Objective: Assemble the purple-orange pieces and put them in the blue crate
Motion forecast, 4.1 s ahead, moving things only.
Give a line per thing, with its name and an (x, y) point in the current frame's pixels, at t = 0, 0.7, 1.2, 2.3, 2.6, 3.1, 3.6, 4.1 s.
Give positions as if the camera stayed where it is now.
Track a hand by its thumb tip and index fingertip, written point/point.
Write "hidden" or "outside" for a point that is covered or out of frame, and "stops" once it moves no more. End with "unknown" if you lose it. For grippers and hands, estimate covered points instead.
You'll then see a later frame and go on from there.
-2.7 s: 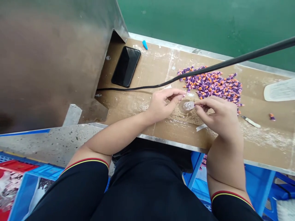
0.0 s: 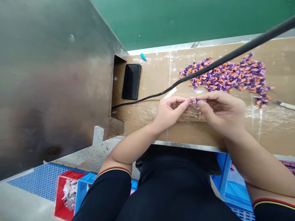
purple-orange toy piece: (195, 101) (193, 103) (197, 101) (192, 102) (193, 102) (196, 102) (197, 101) (239, 116)
small pink toy part: (188, 100) (189, 102) (191, 99) (190, 101) (191, 102) (194, 102) (195, 100) (236, 116)
left hand: (196, 103)/(192, 104) (191, 104)/(189, 102) (190, 105)/(194, 102) (192, 106)/(193, 104) (189, 109)/(195, 103) (190, 112)/(201, 104) (189, 113)/(202, 104) (187, 110)/(193, 92)
right hand: (196, 103)/(193, 101) (193, 105)/(190, 103) (194, 103)/(196, 100) (190, 105)/(189, 105) (192, 106)/(190, 105) (193, 106)/(194, 104) (195, 106)/(194, 104) (240, 115)/(234, 118)

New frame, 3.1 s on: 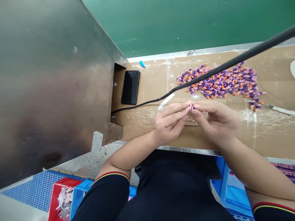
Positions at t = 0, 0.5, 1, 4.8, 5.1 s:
purple-orange toy piece: (193, 107) (194, 106) (235, 120) (211, 94) (204, 105)
small pink toy part: (191, 107) (192, 106) (232, 120) hidden hidden
left hand: (187, 117)/(196, 110) (187, 118)/(197, 109) (185, 115)/(189, 98) unknown
right hand: (190, 111)/(190, 110) (191, 111)/(191, 109) (235, 119)/(230, 121) (210, 99)/(208, 97) (207, 107)/(202, 108)

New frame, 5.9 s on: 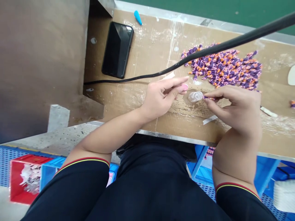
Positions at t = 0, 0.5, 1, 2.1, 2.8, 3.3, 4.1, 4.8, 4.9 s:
purple-orange toy piece: (206, 98) (205, 98) (208, 94) (204, 94) (201, 92) (196, 93) stops
small pink toy part: (185, 88) (187, 90) (187, 88) (191, 94) (192, 88) (193, 89) stops
left hand: (188, 89)/(192, 81) (191, 91)/(191, 91) (194, 87)/(188, 90) (200, 98)/(193, 95) (200, 89)/(194, 92) (201, 88)/(193, 92) (198, 89)/(195, 89) (197, 90)/(192, 94) (199, 91)/(193, 94)
right hand: (205, 98)/(203, 101) (204, 99)/(202, 101) (209, 96)/(206, 96) (205, 92)/(200, 93) (202, 92)/(201, 92) (193, 98)/(193, 95) (193, 98)/(194, 97) stops

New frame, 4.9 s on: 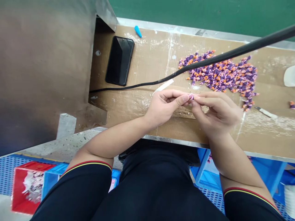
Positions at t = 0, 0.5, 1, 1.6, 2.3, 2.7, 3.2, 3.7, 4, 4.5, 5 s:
small pink toy part: (190, 96) (191, 97) (192, 98) (191, 102) hidden hidden hidden hidden hidden hidden hidden
left hand: (196, 96)/(192, 99) (196, 98)/(194, 102) (191, 106)/(197, 100) (194, 115)/(197, 106) (189, 101)/(187, 102) (181, 97)/(186, 93) (181, 98)/(189, 90) (180, 99)/(189, 91) (179, 99)/(189, 91) (180, 100)/(188, 92) (180, 98)/(187, 95)
right hand: (190, 101)/(191, 103) (191, 101)/(189, 102) (196, 100)/(189, 97) (197, 103)/(191, 95) (217, 113)/(237, 87) (230, 130)/(235, 113) (220, 118)/(225, 108) unknown

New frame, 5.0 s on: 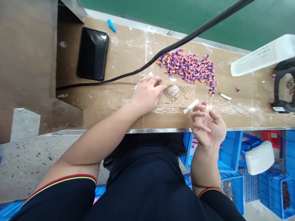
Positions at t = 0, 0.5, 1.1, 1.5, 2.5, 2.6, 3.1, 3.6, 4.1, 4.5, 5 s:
purple-orange toy piece: hidden hidden hidden hidden (193, 120) (204, 123) hidden hidden hidden hidden hidden
small pink toy part: hidden hidden hidden hidden (190, 121) (201, 124) hidden hidden hidden hidden hidden
left hand: (160, 91)/(167, 88) (159, 89)/(164, 89) (158, 89)/(163, 89) (161, 89)/(165, 89) (172, 113)/(187, 95) (170, 108)/(187, 94) (161, 105)/(167, 91) (163, 104)/(170, 93) (164, 103)/(166, 95) (164, 104)/(169, 98) (167, 102)/(176, 99)
right hand: (209, 112)/(205, 103) (186, 107)/(189, 97) (198, 109)/(202, 106) (201, 107)/(203, 104) (196, 119)/(191, 114) (208, 124)/(204, 122) (199, 150)/(197, 149) (197, 147)/(194, 146) (193, 146)/(194, 149) (193, 146)/(194, 148) (206, 141)/(206, 146)

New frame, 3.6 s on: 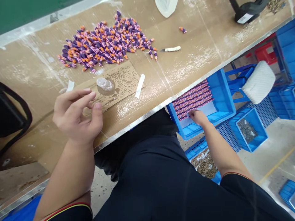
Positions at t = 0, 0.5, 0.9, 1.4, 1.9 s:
left hand: (101, 109)/(95, 94) (104, 107)/(99, 98) (103, 108)/(101, 99) (103, 105)/(102, 97) (99, 106)/(100, 102)
right hand: (190, 115)/(188, 115) (187, 116)/(189, 118) (187, 116)/(188, 117) (188, 108)/(191, 112) (168, 135)/(170, 115)

